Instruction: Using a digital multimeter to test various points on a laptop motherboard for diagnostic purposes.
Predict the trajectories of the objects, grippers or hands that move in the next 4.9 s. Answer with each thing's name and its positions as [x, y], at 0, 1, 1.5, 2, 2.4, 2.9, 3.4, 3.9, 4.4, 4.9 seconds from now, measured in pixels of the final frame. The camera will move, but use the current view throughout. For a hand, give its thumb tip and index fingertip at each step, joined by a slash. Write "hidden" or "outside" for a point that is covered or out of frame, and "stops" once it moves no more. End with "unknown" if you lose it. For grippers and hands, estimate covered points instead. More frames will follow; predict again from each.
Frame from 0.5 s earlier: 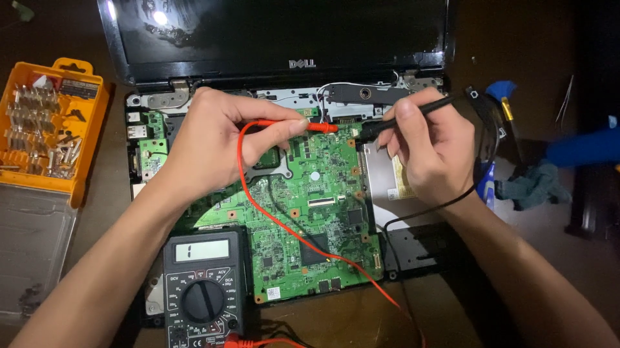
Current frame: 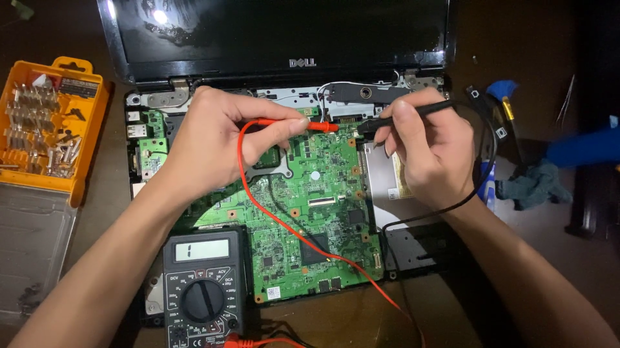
right hand: [399, 106]/[386, 120] [410, 98]/[395, 114] [410, 99]/[397, 116] [410, 100]/[395, 116] [406, 101]/[395, 117] stops

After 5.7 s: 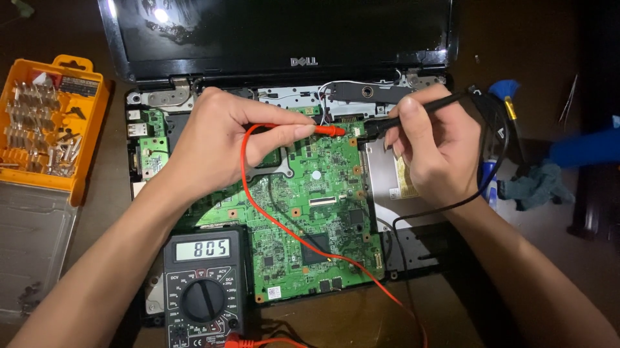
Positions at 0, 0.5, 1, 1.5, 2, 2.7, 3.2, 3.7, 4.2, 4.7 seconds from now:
black digital multimeter: [205, 286] [205, 286] [205, 286] [205, 286] [205, 286] [205, 286] [205, 286] [208, 290] [354, 177] [378, 165]
red test probe: [318, 130] [312, 128] [313, 129] [313, 129] [316, 134] [304, 148] [64, 289] [57, 244] [49, 197] [86, 179]
black test probe: [403, 117] [401, 117] [400, 119] [401, 120] [400, 120] [404, 117] [301, 191] [190, 272] [376, 139] [404, 128]
left hand: [308, 132]/[313, 124] [304, 124]/[307, 121] [306, 127]/[307, 124] [307, 129]/[308, 124] [306, 135]/[307, 128] [313, 163]/[304, 132] [115, 236]/[102, 222] unknown
right hand: [406, 102]/[397, 118] [404, 104]/[390, 117] [400, 106]/[389, 120] [405, 105]/[391, 117] [404, 107]/[390, 120] [398, 110]/[387, 117] [352, 191]/[338, 187] outside/[156, 289] [333, 257]/[349, 141] [378, 251]/[378, 115]

